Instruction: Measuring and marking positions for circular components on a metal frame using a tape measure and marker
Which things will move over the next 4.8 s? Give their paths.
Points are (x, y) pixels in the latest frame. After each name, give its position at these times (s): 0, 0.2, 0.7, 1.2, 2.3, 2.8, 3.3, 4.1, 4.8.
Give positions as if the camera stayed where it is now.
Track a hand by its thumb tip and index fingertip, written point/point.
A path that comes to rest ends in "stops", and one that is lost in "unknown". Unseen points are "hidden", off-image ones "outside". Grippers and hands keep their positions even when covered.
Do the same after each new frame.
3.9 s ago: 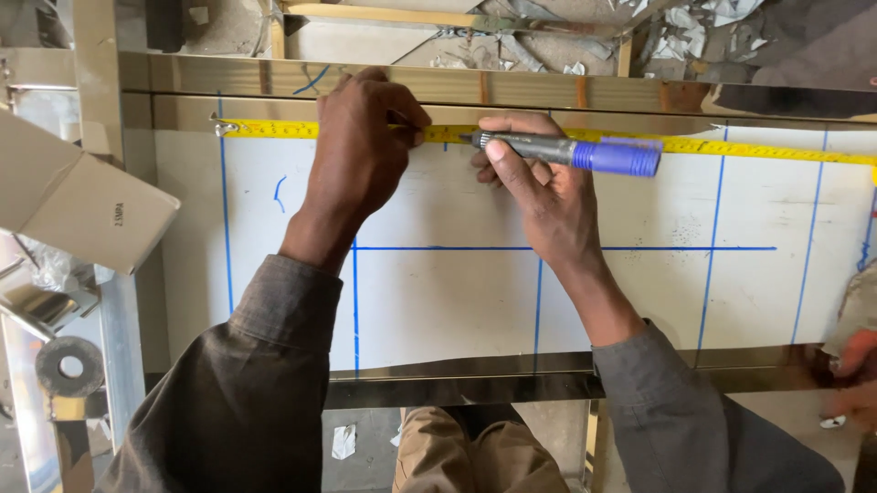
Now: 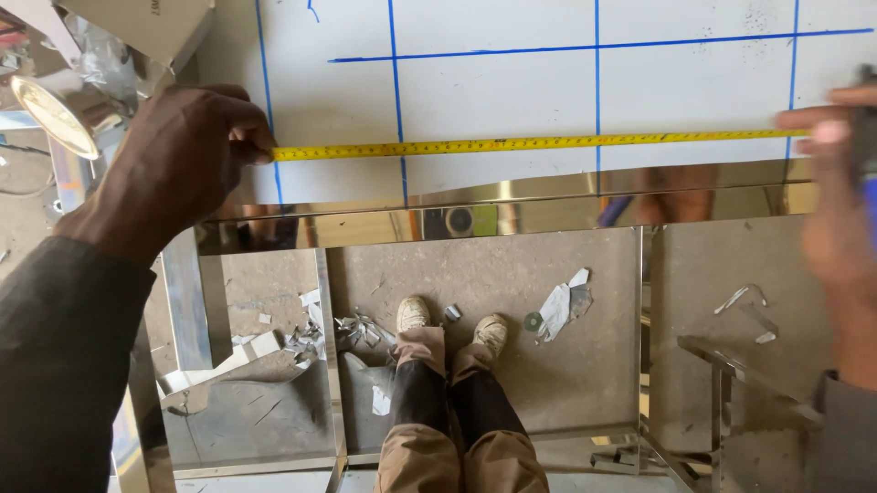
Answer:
yellow tape measure: (534, 142) (876, 159) (869, 147) (874, 142) outside outside outside outside outside
black-barrelled marker: (865, 144) (690, 159) (571, 175) (583, 174) (775, 136) (755, 123) (741, 123) (752, 124) (848, 140)
blue marker cap: (870, 212) (810, 160) (633, 196) (653, 187) (766, 205) (724, 191) (714, 193) (731, 187) outside
left hand: (263, 153)/(274, 154) (262, 158)/(272, 153) (263, 151)/(275, 152) (263, 157)/(275, 150) (254, 143)/(251, 148) (253, 141)/(253, 164) (255, 143)/(249, 166) (690, 102)/(705, 120) (657, 114)/(698, 125)
right hand: (841, 126)/(801, 119) (622, 164)/(602, 143) (517, 166)/(524, 154) (528, 165)/(533, 156) (732, 124)/(742, 101) (731, 126)/(739, 104) (725, 132)/(720, 107) (766, 123)/(743, 102) (776, 133)/(783, 134)

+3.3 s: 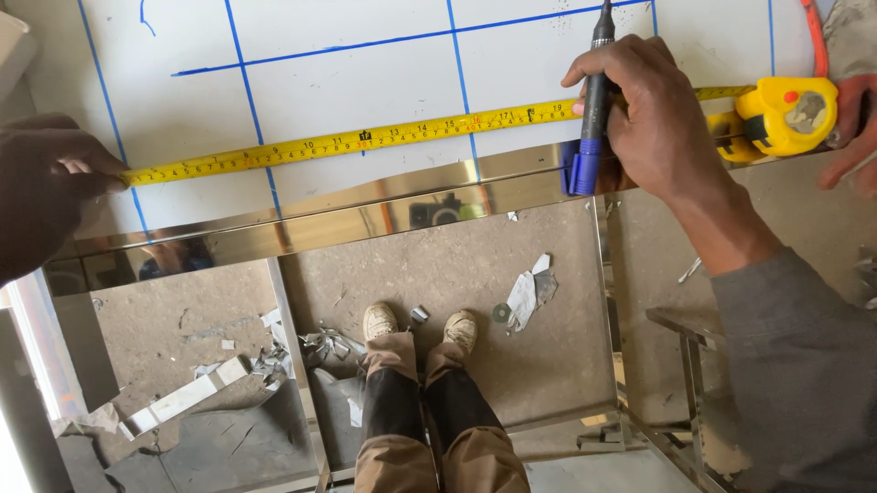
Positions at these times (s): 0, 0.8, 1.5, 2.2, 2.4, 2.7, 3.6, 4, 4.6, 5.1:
yellow tape measure: (793, 114) (803, 105) (813, 104) (815, 94) (795, 86) (797, 89) (752, 43) (482, 87) (213, 166) (96, 118)
black-barrelled marker: (596, 93) (603, 92) (685, 99) (731, 111) (840, 128) (813, 94) (792, 25) (513, 70) (193, 162) (96, 113)
blue marker cap: (585, 167) (596, 160) (762, 90) (813, 133) (804, 189) (741, 130) (701, 64) (426, 151) (140, 225) (47, 160)
shiny metal straightedge bar: (47, 336) (47, 336) (47, 336) (47, 336) (47, 336) (47, 336) (47, 336) (47, 336) (47, 336) outside
left hand: (114, 168)/(111, 192) (543, 77)/(561, 93) (515, 93)/(552, 100) (526, 89)/(551, 101) (523, 87)/(550, 100) (526, 99)/(553, 101) (347, 99)/(391, 99) (355, 185)/(382, 179) (176, 250)/(120, 113) (49, 218)/outside
right hand: (587, 104)/(571, 78) (619, 90)/(587, 71) (618, 99)/(626, 100) (667, 98)/(667, 76) (830, 75)/(827, 60) (741, 107)/(835, 42) (710, 62)/outside (443, 123)/(506, 10) (137, 239)/(170, 129) (25, 158)/(80, 87)

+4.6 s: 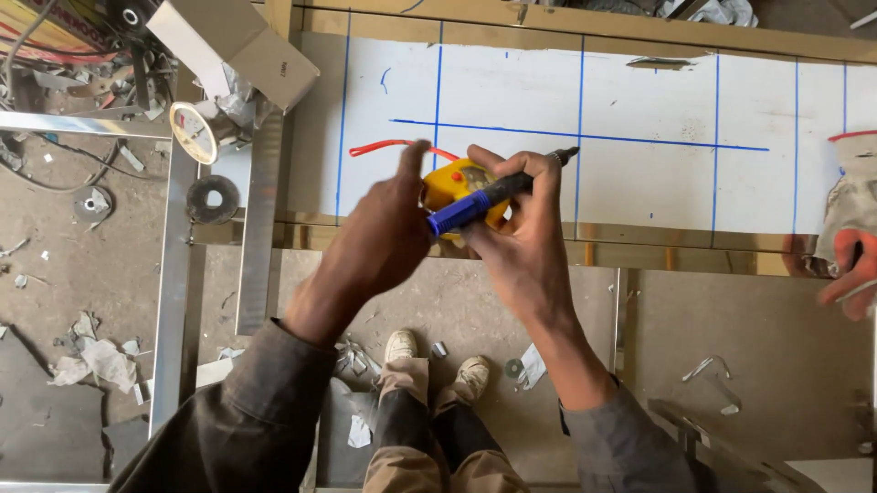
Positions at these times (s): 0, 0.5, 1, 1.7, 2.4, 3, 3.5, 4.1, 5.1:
yellow tape measure: (460, 189) (394, 144) (496, 126) (302, 187) (289, 175) stops
black-barrelled marker: (504, 189) (423, 146) (529, 137) (313, 150) (472, 317) (494, 335) (510, 338) stops
blue marker cap: (458, 214) (380, 164) (493, 139) (464, 239) (436, 341) (466, 361) (483, 367) (480, 373) (483, 374)
shiny metal straightedge bar: (262, 192) (269, 134) (374, 171) (160, 136) (466, 124) (493, 145) (509, 145) stops
left hand: (426, 233)/(422, 147) (292, 191)/(255, 154) (383, 197)/(373, 175) (170, 91)/(222, 97) (465, 187)/(452, 156) (510, 85)/(495, 21) (518, 79)/(506, 31) (521, 85)/(509, 37) (521, 85)/(509, 36)
right hand: (451, 220)/(500, 171) (370, 160)/(420, 132) (480, 132)/(538, 122) (296, 209)/(288, 170) (421, 307)/(464, 302) (462, 318)/(486, 318) (475, 326)/(496, 318) (474, 330)/(496, 324) (477, 331)/(492, 329)

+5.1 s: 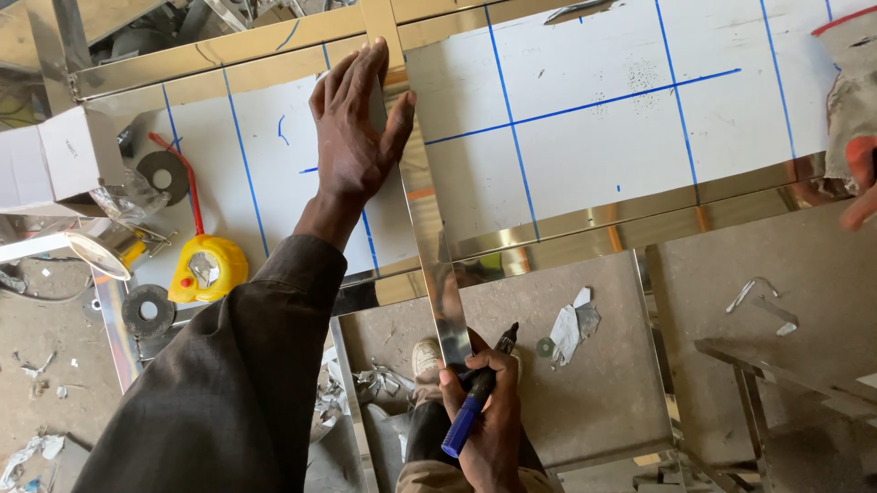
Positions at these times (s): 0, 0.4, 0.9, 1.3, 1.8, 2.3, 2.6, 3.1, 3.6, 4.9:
black-barrelled marker: (485, 383) (593, 335) (477, 85) (470, 115) (481, 171) (505, 199) (502, 200) (487, 296) (622, 319) (711, 286)
blue marker cap: (463, 426) (645, 395) (525, 91) (511, 122) (519, 177) (550, 224) (545, 227) (462, 338) (598, 359) (692, 334)
shiny metal straightedge bar: (417, 175) (419, 192) (421, 191) (422, 196) (423, 193) (423, 188) (419, 187) (417, 164) (572, 133) (668, 110)
left hand: (410, 99)/(382, 46) (411, 98)/(383, 45) (413, 96)/(384, 43) (415, 96)/(383, 43) (413, 97)/(383, 42) (411, 95)/(383, 40) (411, 95)/(383, 42) (411, 96)/(385, 43) (535, 93)/(524, 50) (607, 79)/(585, 17)
right hand: (447, 379)/(464, 370) (606, 327)/(563, 289) (476, 75)/(474, 80) (467, 105)/(465, 112) (473, 164)/(474, 168) (497, 201)/(503, 188) (496, 206)/(500, 189) (425, 330)/(469, 290) (562, 342)/(607, 305) (652, 320)/(690, 279)

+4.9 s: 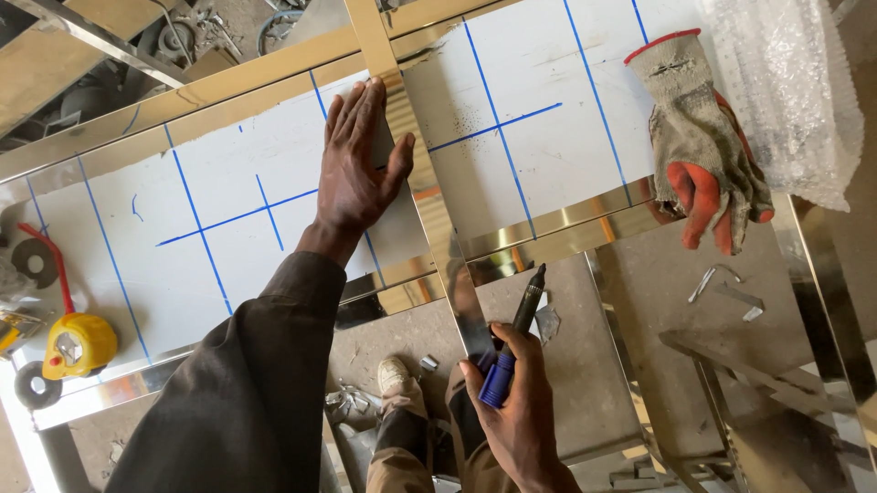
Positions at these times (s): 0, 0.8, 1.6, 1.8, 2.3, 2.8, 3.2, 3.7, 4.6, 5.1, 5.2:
black-barrelled marker: (518, 331) (530, 340) (467, 139) (466, 142) (492, 215) (477, 138) (484, 168) (543, 254) hidden hidden hidden
blue marker cap: (497, 381) (519, 387) (501, 151) (497, 155) (523, 220) (508, 151) (517, 166) (631, 302) hidden hidden hidden
shiny metal straightedge bar: (423, 181) (427, 191) (432, 207) (431, 207) (433, 210) (431, 210) (433, 214) (419, 217) stops
left hand: (408, 139)/(377, 84) (407, 138)/(379, 84) (409, 138)/(380, 84) (409, 138)/(380, 85) (410, 137)/(381, 84) (409, 138)/(381, 84) (408, 138)/(380, 84) (361, 177)/(366, 158) unknown
right hand: (466, 368)/(496, 327) (493, 366)/(516, 323) (464, 138)/(467, 133) (460, 143)/(460, 135) (484, 213)/(484, 210) (472, 145)/(469, 125) (476, 171)/(474, 168) (563, 324)/(564, 237) unknown

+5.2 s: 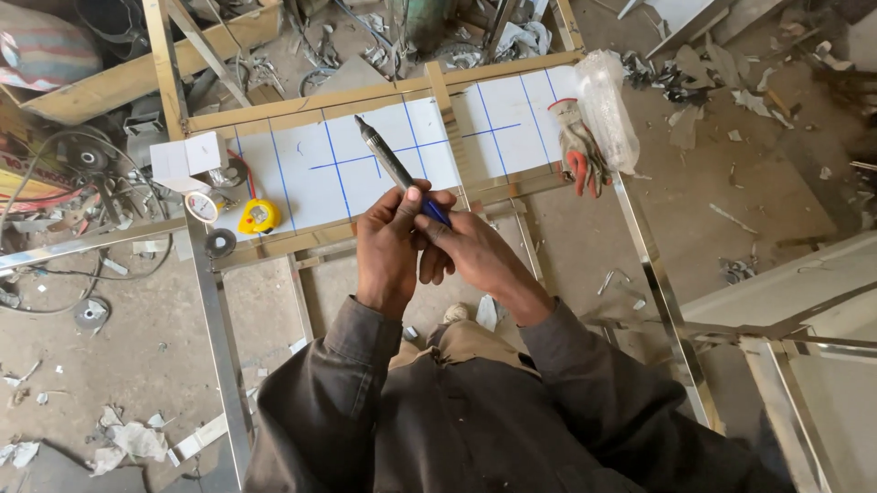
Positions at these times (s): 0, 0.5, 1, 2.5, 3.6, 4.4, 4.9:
black-barrelled marker: (397, 171) (360, 185) (333, 177) (390, 242) (521, 393) hidden hidden
blue marker cap: (434, 211) (396, 229) (438, 209) (436, 227) (518, 391) hidden hidden
left hand: (420, 186)/(437, 181) (382, 214)/(399, 200) (356, 205)/(364, 205) (375, 249)/(384, 235) (375, 202)/(369, 180) (401, 201)/(398, 185) (443, 162)/(432, 158)
right hand: (416, 214)/(420, 262) (383, 238)/(381, 270) (421, 214)/(432, 206) (434, 236)/(434, 228) (527, 402)/(509, 382) (448, 333)/(443, 322) (503, 257)/(506, 248)

